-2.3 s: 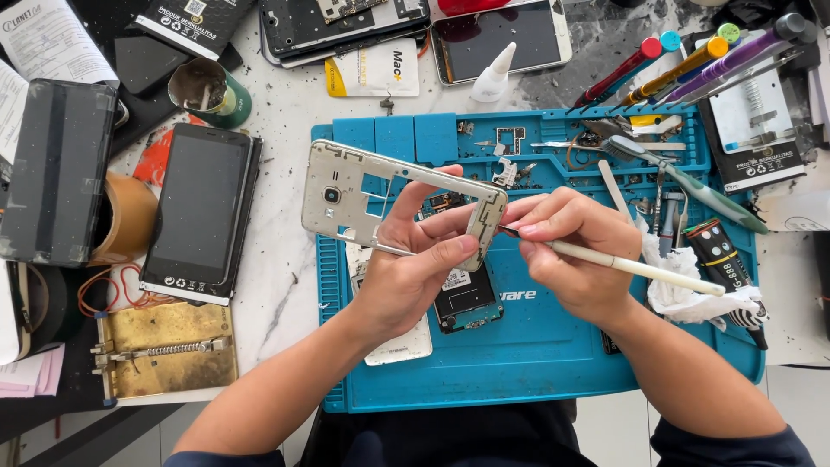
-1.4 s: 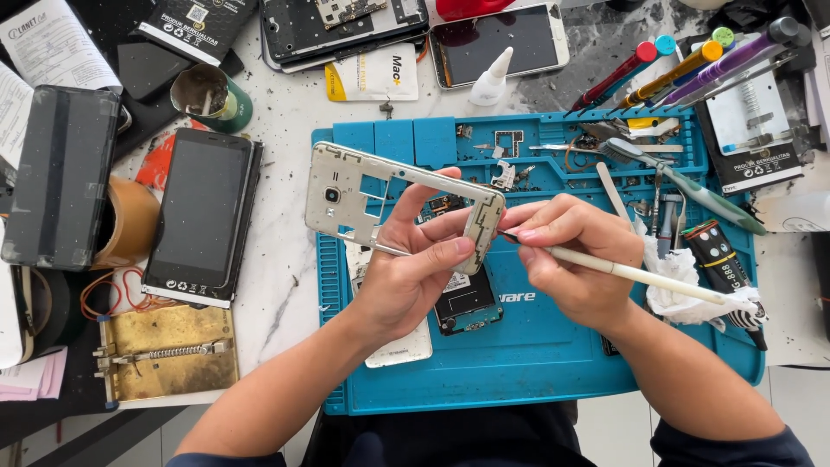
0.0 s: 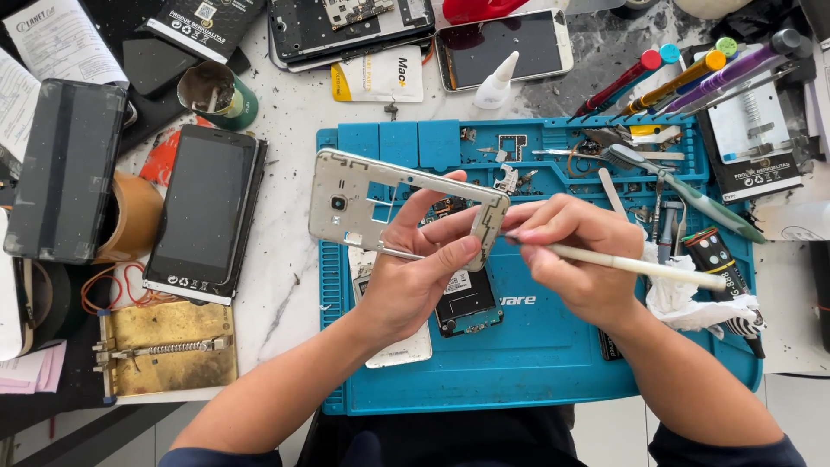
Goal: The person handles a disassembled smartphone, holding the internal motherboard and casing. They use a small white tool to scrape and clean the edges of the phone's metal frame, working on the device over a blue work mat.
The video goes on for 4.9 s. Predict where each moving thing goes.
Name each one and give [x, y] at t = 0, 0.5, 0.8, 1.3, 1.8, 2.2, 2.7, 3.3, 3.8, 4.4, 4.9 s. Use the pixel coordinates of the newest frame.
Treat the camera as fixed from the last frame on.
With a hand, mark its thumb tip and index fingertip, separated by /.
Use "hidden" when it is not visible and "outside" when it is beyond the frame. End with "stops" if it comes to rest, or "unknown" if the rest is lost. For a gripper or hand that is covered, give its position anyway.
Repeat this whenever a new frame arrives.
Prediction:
white-handled craft knife: [615, 261] [615, 267] [609, 271] [610, 267] [610, 286] [615, 283] [616, 279] [622, 271] [626, 279] [628, 288] [628, 297]
left hand: [473, 246]/[461, 175] [472, 245]/[463, 173] [472, 239]/[461, 171] [468, 236]/[459, 169] [470, 242]/[467, 189] [473, 245]/[468, 196] [471, 248]/[469, 199] [475, 245]/[473, 198] [474, 250]/[476, 202] [477, 250]/[476, 200] [479, 255]/[478, 192]
right hand: [522, 244]/[523, 241] [522, 240]/[529, 238] [515, 247]/[518, 247] [519, 241]/[520, 235] [503, 254]/[513, 257] [505, 253]/[514, 258] [506, 254]/[516, 254] [513, 240]/[525, 240] [515, 251]/[527, 249] [514, 253]/[528, 254] [514, 260]/[528, 259]

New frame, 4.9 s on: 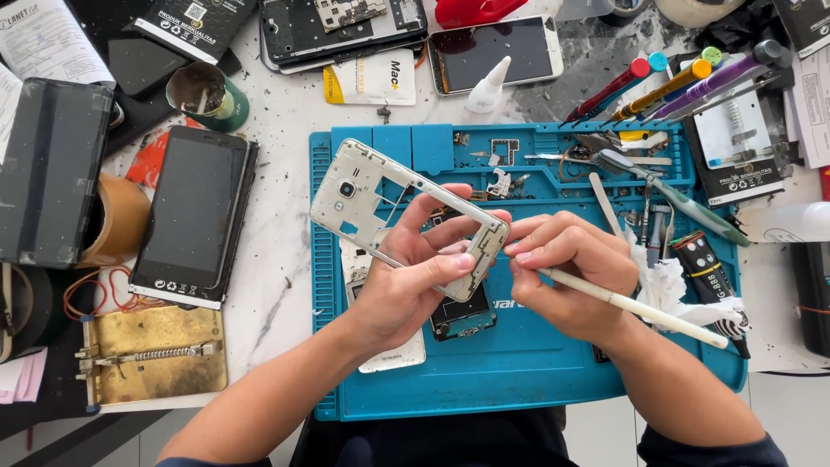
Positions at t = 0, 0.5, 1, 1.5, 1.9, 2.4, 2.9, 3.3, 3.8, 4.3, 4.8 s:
white-handled craft knife: [619, 300] [620, 297] [627, 291] [629, 291] [631, 292] [630, 284] [633, 279] stops
right hand: [507, 264]/[520, 262] [510, 258]/[525, 259] [515, 248]/[532, 253] [516, 251]/[531, 254] [519, 255]/[534, 258] [521, 249]/[535, 252] [525, 246]/[537, 251] [523, 254]/[541, 260] [523, 251]/[538, 256] [523, 260]/[537, 263] [521, 259]/[536, 262]

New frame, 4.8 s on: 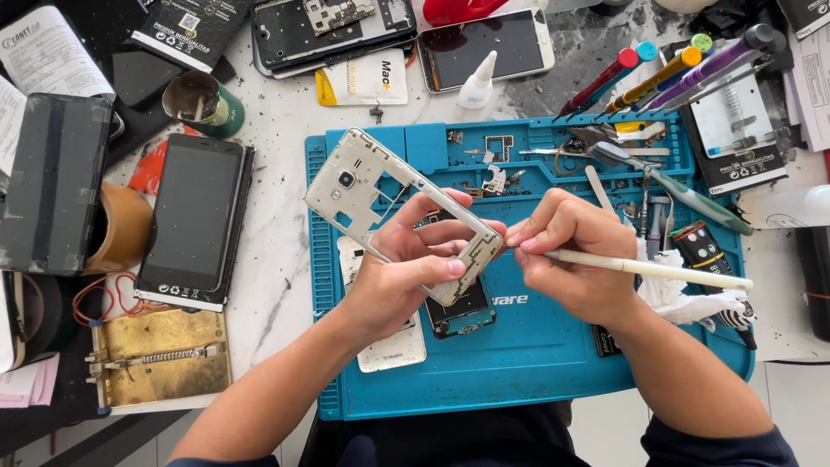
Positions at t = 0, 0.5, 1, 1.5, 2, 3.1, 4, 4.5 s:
silver smartphone midframe: [402, 215] [406, 214] [409, 208] [415, 197] [406, 189] [427, 206] [434, 211] [432, 211]
white-handled craft knife: [628, 266] [629, 266] [625, 269] [618, 251] [607, 261] [609, 262] [614, 266] [614, 271]
left hand: [463, 264]/[467, 205] [460, 269]/[474, 210] [457, 276]/[491, 221] [469, 267]/[486, 191] [471, 252]/[482, 201] [482, 274]/[496, 234] [487, 291]/[494, 263] [489, 288]/[496, 260]
right hand: [513, 251]/[527, 253] [514, 253]/[527, 258] [507, 265]/[523, 265] [510, 243]/[517, 243] [498, 254]/[502, 254] [501, 259]/[502, 256] [500, 258]/[502, 258] [503, 261]/[506, 264]

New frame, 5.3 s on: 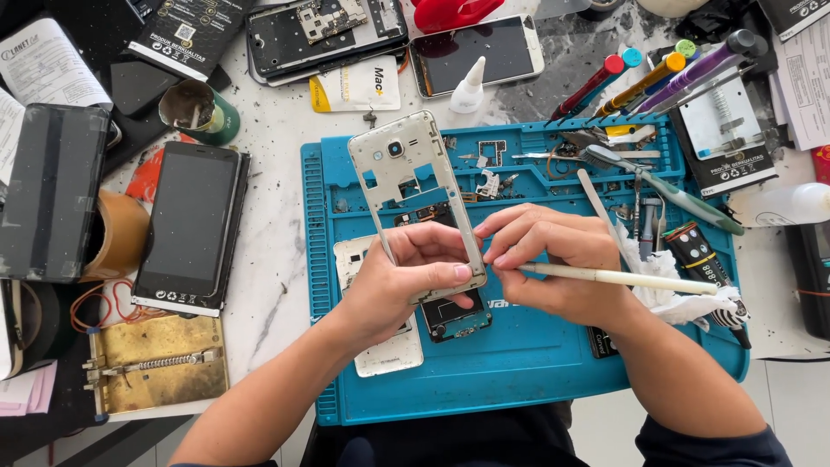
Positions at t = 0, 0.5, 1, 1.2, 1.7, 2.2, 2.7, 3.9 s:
silver smartphone midframe: [416, 208] [416, 208] [419, 210] [420, 210] [421, 213] [429, 217] [417, 212] [396, 207]
white-handled craft knife: [603, 276] [603, 270] [603, 271] [603, 269] [603, 272] [613, 276] [612, 288] [607, 254]
left hand: [471, 273]/[480, 247] [471, 274]/[484, 243] [470, 274]/[483, 243] [471, 278]/[483, 245] [477, 283]/[487, 253] [483, 293]/[493, 266] [483, 281]/[491, 253] [464, 249]/[473, 208]
right hand: [494, 268]/[493, 271] [494, 270]/[493, 273] [493, 269]/[492, 269] [493, 264]/[492, 264] [496, 266]/[498, 267] [502, 269]/[504, 269] [499, 266]/[501, 269] [544, 237]/[531, 232]

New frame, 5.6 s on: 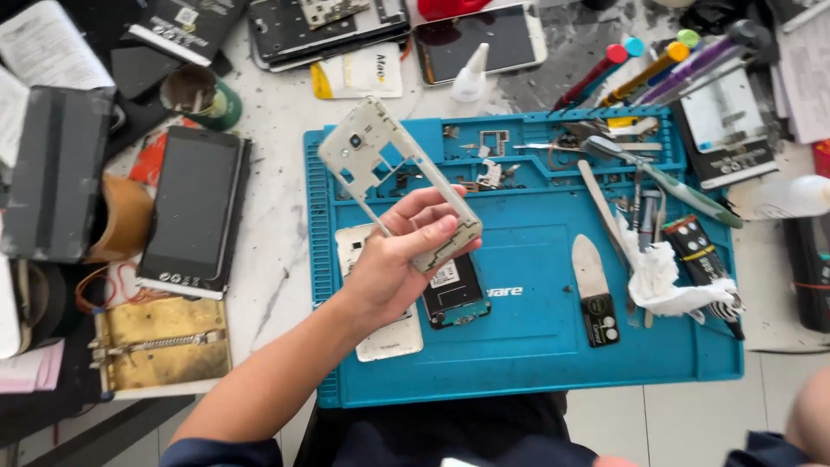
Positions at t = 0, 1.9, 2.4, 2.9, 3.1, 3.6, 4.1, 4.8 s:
white-handled craft knife: hidden hidden hidden hidden [697, 183] [591, 187] [578, 245] [557, 270]
left hand: [452, 220]/[461, 187] [450, 219]/[460, 182] [454, 220]/[463, 184] [452, 219]/[460, 188] [451, 219]/[459, 186] [460, 217]/[460, 166] [460, 224]/[463, 172] [474, 235]/[477, 187]

